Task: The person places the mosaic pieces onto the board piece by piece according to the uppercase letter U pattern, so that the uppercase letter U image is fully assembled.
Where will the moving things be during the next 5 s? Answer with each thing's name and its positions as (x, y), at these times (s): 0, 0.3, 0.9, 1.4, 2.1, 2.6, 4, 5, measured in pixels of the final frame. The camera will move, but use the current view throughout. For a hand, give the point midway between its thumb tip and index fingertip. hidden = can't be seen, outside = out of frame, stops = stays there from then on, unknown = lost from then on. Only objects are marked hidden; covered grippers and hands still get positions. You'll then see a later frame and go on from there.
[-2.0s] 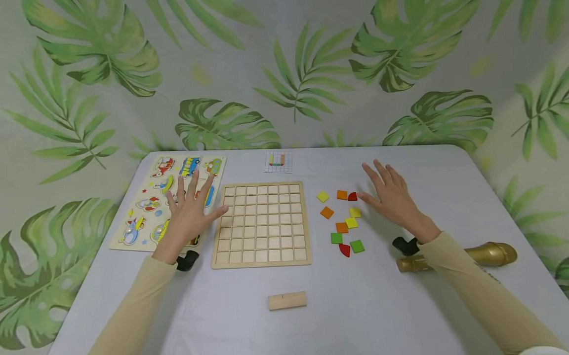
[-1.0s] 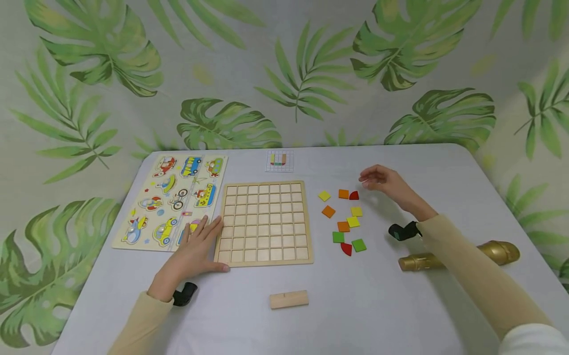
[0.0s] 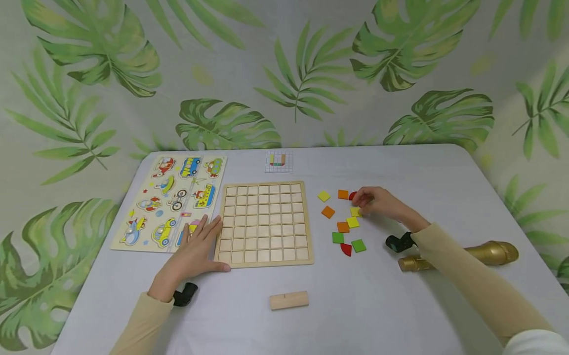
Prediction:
yellow square tile: (356, 211) (355, 211) (353, 205) (308, 196) (246, 197) (239, 198) stops
right hand: (358, 207) (358, 209) (356, 201) (313, 191) (252, 192) (246, 195) (301, 184) (355, 204)

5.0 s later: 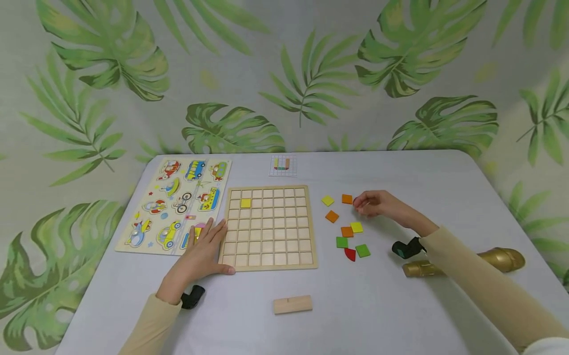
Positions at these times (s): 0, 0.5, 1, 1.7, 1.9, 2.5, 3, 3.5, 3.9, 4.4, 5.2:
yellow square tile: (357, 227) (357, 227) (356, 228) (335, 215) (319, 213) (264, 208) (244, 212) stops
right hand: (359, 208) (361, 221) (359, 226) (338, 212) (322, 209) (269, 205) (249, 208) (251, 209) (256, 205) (305, 187) (334, 190)

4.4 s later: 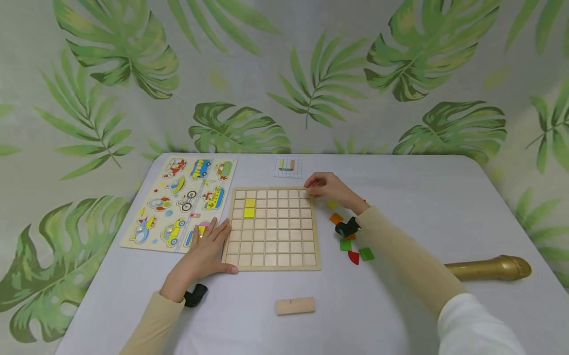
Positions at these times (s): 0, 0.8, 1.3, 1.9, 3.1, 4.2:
yellow square tile: (333, 204) (333, 204) (332, 203) (330, 202) (252, 219) (248, 223)
right hand: (310, 189) (339, 192) (336, 199) (334, 200) (256, 214) (260, 214)

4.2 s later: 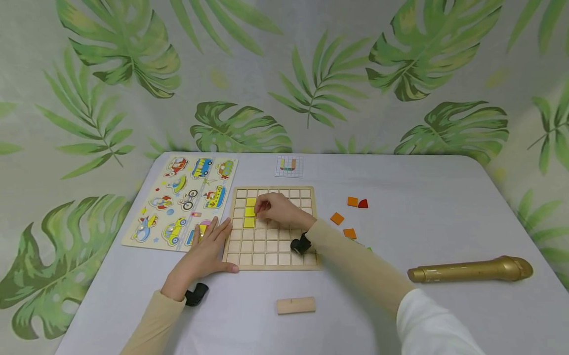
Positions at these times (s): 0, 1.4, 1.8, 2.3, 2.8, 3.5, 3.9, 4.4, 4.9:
red quarter-circle tile: (363, 205) (363, 205) (363, 204) (364, 202) (356, 199) (294, 213) (260, 225) (248, 233) (248, 234)
right hand: (261, 213) (368, 193) (367, 200) (367, 203) (358, 198) (298, 211) (265, 221) (252, 228) (252, 231)

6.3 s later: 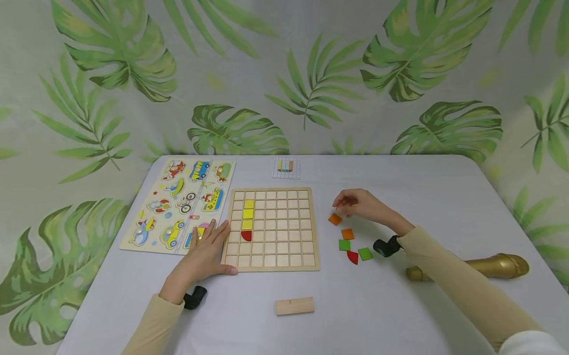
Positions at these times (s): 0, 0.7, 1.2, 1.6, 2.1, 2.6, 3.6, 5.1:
green square tile: (344, 246) (344, 246) (343, 244) (343, 246) (333, 242) (306, 235) (258, 235) (258, 235)
right hand: (339, 208) (347, 234) (346, 243) (345, 243) (335, 239) (309, 232) (262, 231) (340, 220)

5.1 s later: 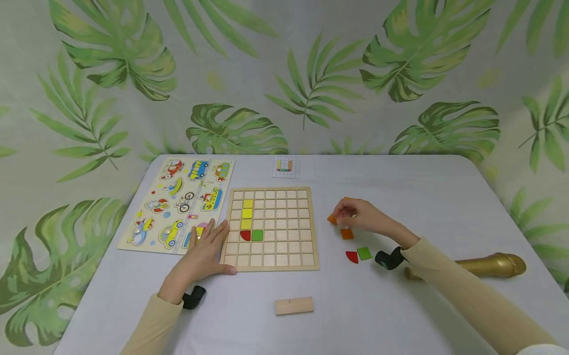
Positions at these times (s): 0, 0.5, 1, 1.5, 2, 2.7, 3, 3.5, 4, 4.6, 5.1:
green square tile: (364, 253) (364, 253) (364, 253) (364, 254) (360, 246) (309, 230) (286, 231) (270, 234) stops
right hand: (339, 219) (359, 226) (365, 245) (366, 252) (364, 243) (311, 226) (289, 226) (273, 230) (272, 231) (296, 225) (333, 228)

